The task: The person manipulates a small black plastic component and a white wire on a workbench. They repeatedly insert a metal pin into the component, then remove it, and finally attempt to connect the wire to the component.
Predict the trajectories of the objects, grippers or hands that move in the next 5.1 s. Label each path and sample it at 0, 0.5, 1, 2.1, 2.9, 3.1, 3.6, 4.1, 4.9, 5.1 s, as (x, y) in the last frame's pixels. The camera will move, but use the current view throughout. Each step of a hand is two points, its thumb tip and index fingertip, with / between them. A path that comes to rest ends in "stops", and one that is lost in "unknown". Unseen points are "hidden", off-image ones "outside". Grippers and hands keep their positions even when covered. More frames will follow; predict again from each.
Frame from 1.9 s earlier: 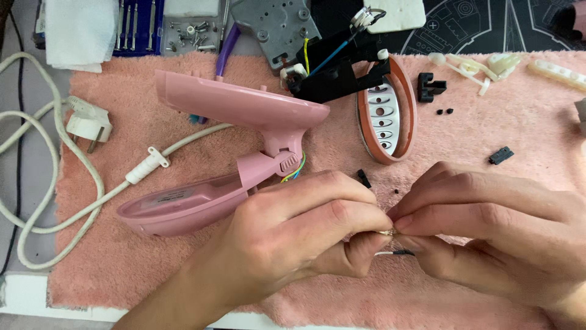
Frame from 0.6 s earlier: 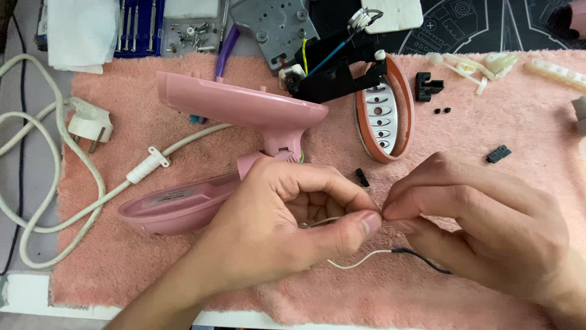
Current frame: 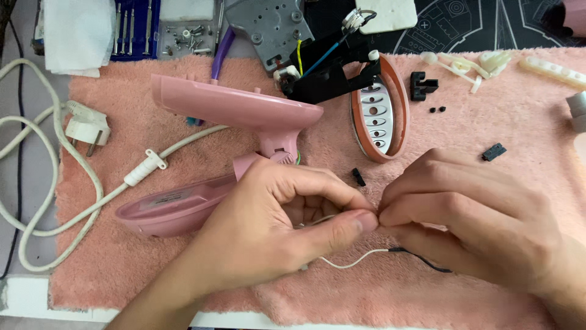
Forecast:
white wire with black sleeve and metal terminal: (327, 217) (339, 214) (348, 212) hidden (337, 216) (338, 216) (339, 218) (342, 217) (339, 216) (337, 214)
left hand: (371, 225)/(376, 221) (369, 225)/(380, 219) (363, 217)/(380, 208) (360, 215)/(375, 201) (374, 220)/(372, 214) (372, 226)/(373, 217) (373, 217)/(377, 207) (379, 210)/(379, 198) (378, 214)/(383, 192) (377, 214)/(382, 194)
right hand: (384, 221)/(385, 209) (390, 231)/(394, 217) (389, 225)/(393, 211) (388, 217)/(389, 206) (391, 233)/(390, 207) (392, 227)/(390, 209) (386, 214)/(391, 200) (390, 209)/(396, 192) (397, 213)/(400, 191) (399, 206)/(400, 194)

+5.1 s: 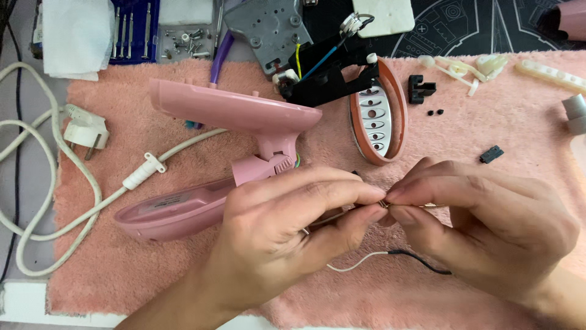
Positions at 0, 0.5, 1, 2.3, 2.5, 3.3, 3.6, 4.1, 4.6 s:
white wire with black sleeve and metal terminal: (335, 216) (334, 215) (340, 208) (337, 210) (350, 206) hidden hidden (318, 219) (335, 195)
left hand: (375, 216)/(379, 196) (373, 215)/(378, 192) (376, 216)/(379, 196) (371, 214)/(372, 202) (375, 212)/(375, 192) (362, 210)/(375, 185) (364, 208)/(377, 187) (360, 195)/(363, 196) (368, 200)/(376, 187)
right hand: (397, 208)/(397, 195) (398, 215)/(398, 197) (399, 227)/(393, 202) (391, 229)/(381, 209) (398, 213)/(387, 201) (395, 209)/(390, 192) (388, 202)/(392, 192) (392, 202)/(396, 194) (390, 206)/(383, 205)

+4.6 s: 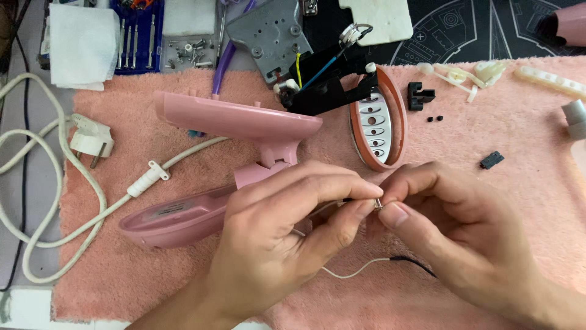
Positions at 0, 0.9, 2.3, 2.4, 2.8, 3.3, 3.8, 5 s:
right hand: (391, 212)/(384, 210) (410, 208)/(408, 194) (399, 210)/(398, 202) (400, 209)/(399, 200) (400, 210)/(396, 199) (398, 204)/(396, 196) (396, 199)/(393, 198) (390, 203)/(392, 198)

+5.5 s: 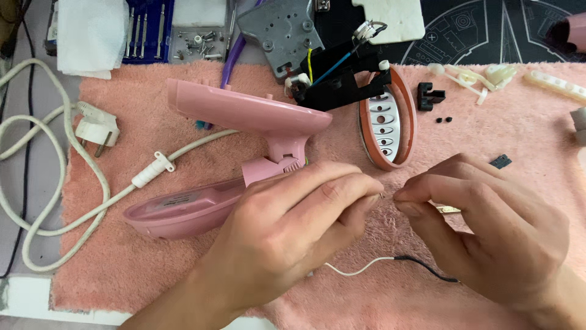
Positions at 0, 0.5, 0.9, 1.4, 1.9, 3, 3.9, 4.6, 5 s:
white wire with black sleeve and metal terminal: hidden (350, 202) (339, 220) (338, 221) (336, 223) (327, 227) (328, 225) (330, 222) (335, 218)
thin brass contact strip: (442, 209) (434, 210) (430, 210) (430, 212) (421, 212) (413, 212) (415, 214) (413, 212) hidden
left hand: (371, 196)/(378, 187) (367, 195)/(374, 190) (371, 202)/(372, 193) (368, 204)/(369, 199) (366, 207)/(369, 196) (360, 226)/(365, 231) (359, 224)/(366, 226) (364, 218)/(367, 222) (368, 209)/(368, 205)
right hand: (401, 196)/(409, 192) (397, 199)/(401, 195) (395, 202)/(398, 194) (392, 204)/(399, 194) (393, 203)/(400, 193) (381, 221)/(375, 229) (381, 221)/(374, 226) (386, 216)/(373, 223) (388, 216)/(375, 225)

